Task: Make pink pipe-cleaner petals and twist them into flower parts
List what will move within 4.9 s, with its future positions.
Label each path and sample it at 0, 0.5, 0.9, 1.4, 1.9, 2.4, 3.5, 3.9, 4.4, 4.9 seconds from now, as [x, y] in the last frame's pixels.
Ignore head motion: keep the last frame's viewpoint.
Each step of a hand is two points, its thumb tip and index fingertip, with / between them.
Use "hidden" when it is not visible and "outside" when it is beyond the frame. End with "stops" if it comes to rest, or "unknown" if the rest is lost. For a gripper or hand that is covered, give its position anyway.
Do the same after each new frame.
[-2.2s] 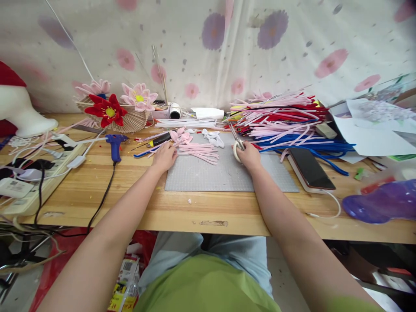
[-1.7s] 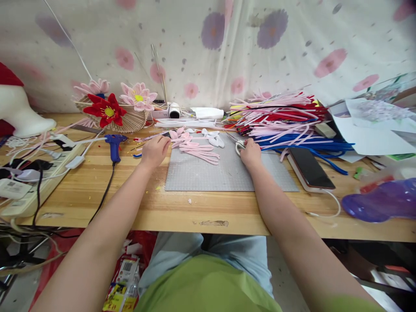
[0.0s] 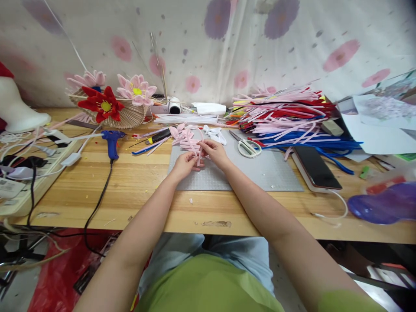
long pink pipe cleaner: [198, 146] [198, 148] [196, 155] [205, 154] [201, 156] [206, 158] [208, 157] [198, 150] [198, 154] [198, 154]
left hand: [202, 157]/[202, 156] [204, 161]/[202, 161] [201, 159]/[201, 156] [203, 162]/[203, 161] [203, 163]/[201, 162] [206, 172]/[202, 169] [206, 172]/[202, 169] [183, 147]/[182, 146] [173, 148]/[172, 141] [170, 152]/[172, 143]
right hand: [198, 143]/[200, 150] [196, 145]/[200, 153] [199, 144]/[192, 148] [203, 149]/[197, 149] [201, 155]/[199, 155] [212, 142]/[211, 143] [215, 136]/[216, 140] [214, 137]/[215, 139] [245, 129]/[243, 130] [263, 125]/[259, 126]

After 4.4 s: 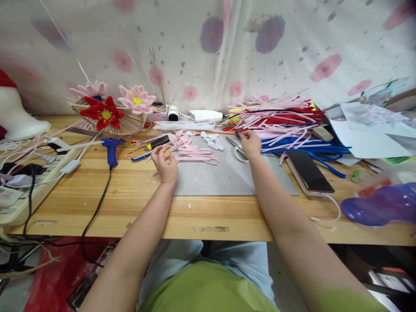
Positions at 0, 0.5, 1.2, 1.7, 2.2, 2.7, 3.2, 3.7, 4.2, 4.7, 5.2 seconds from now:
long pink pipe cleaner: hidden [271, 127] [217, 152] [196, 134] [185, 150] [188, 153] [194, 156] [202, 157] stops
left hand: [172, 154]/[170, 147] [168, 158]/[171, 149] [187, 159]/[190, 156] [178, 154]/[179, 155] [195, 162]/[196, 164] [197, 164]/[196, 167] [197, 167]/[196, 170] [198, 166]/[195, 171] [194, 173]/[190, 177] stops
right hand: [241, 135]/[239, 136] [258, 131]/[255, 132] [189, 159]/[189, 159] [222, 136]/[216, 137] [191, 151]/[183, 151] [191, 153]/[183, 152] [190, 159]/[187, 160] [195, 160]/[198, 160] [211, 147]/[216, 148] [214, 143]/[214, 145] [215, 139]/[212, 143]

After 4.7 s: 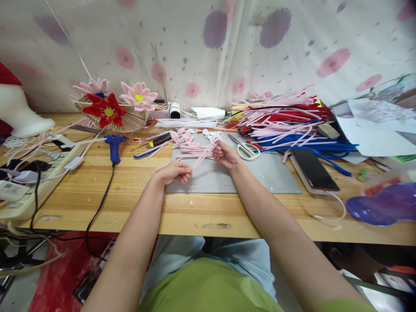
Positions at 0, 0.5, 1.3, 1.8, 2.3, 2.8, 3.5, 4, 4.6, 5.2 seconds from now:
long pink pipe cleaner: [198, 157] [198, 157] [198, 157] [198, 157] [198, 157] [198, 157] [198, 156] [201, 155] [227, 134] [224, 136]
long pink pipe cleaner: [202, 158] [203, 156] [205, 155] [205, 155] [205, 156] [182, 143] [164, 144] stops
short pink pipe cleaner piece: [165, 166] [165, 166] [165, 166] [165, 166] [165, 166] [165, 166] [165, 166] [165, 166] [161, 168] [194, 155]
left hand: [194, 171]/[191, 174] [194, 169]/[190, 174] [194, 170]/[190, 175] [194, 168]/[191, 172] [195, 168]/[193, 172] [182, 154]/[182, 156] [162, 148]/[158, 150] [183, 159]/[182, 148] [183, 156]/[187, 152] [193, 158]/[195, 152]
right hand: [217, 140]/[216, 143] [218, 136]/[214, 140] [218, 138]/[214, 138] [217, 137]/[216, 141] [217, 138]/[218, 142] [230, 130]/[221, 135] [210, 156]/[210, 153] [216, 145]/[214, 147] [228, 140]/[232, 136] [199, 154]/[199, 156]

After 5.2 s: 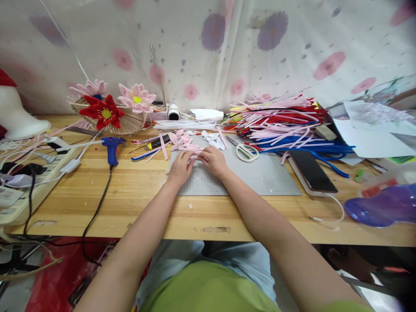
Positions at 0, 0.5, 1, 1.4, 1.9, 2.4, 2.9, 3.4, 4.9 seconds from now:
left hand: [192, 160]/[194, 154] [188, 154]/[191, 155] [191, 154]/[189, 154] [198, 157]/[202, 160] [194, 157]/[196, 158] [200, 164]/[201, 165] [203, 168]/[200, 171] [202, 165]/[202, 168] [204, 167]/[203, 168]
right hand: [198, 157]/[198, 158] [197, 154]/[196, 158] [189, 167]/[192, 170] [195, 164]/[195, 166] [196, 157]/[201, 163] [196, 158]/[200, 162] [196, 158]/[201, 161] [195, 160]/[201, 162] [193, 161]/[198, 161]

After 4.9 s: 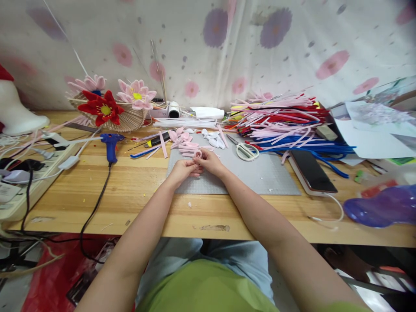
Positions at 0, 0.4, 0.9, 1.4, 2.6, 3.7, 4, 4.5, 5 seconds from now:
short pink pipe cleaner piece: [198, 155] [198, 156] [199, 160] [201, 161] [202, 157] [191, 165] [191, 165] hidden hidden
left hand: [204, 166]/[202, 167] [204, 166]/[203, 167] [202, 168]/[203, 169] [204, 168]/[205, 168] [204, 164]/[206, 162] [180, 155]/[180, 148] [184, 154]/[187, 153] [199, 158]/[199, 156] [199, 159]/[199, 156]
right hand: [193, 159]/[198, 159] [192, 161]/[197, 160] [200, 153]/[196, 157] [199, 152]/[200, 154] [202, 144]/[206, 149] [209, 155]/[208, 155] [206, 151]/[205, 152] [194, 152]/[198, 152] [191, 155]/[198, 157]

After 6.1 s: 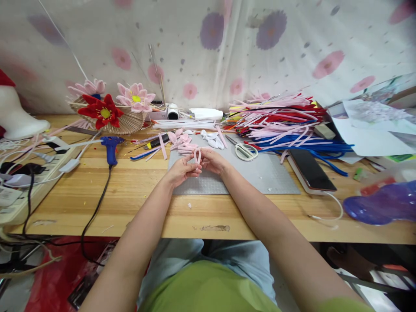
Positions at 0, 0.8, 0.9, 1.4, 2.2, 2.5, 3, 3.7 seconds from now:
short pink pipe cleaner piece: [198, 156] [198, 158] [199, 159] [200, 160] [200, 158] [200, 158] [200, 158] [189, 162]
left hand: [201, 166]/[200, 156] [204, 168]/[202, 155] [203, 168]/[202, 155] [204, 167]/[200, 154] [203, 167]/[201, 153] [203, 167]/[201, 154] [204, 165]/[197, 149] [181, 158]/[181, 150]
right hand: [197, 150]/[194, 154] [197, 152]/[194, 153] [196, 151]/[194, 152] [197, 150]/[199, 152] [197, 149]/[200, 152] [198, 148]/[201, 153] [200, 147]/[205, 149] [211, 155]/[211, 156]

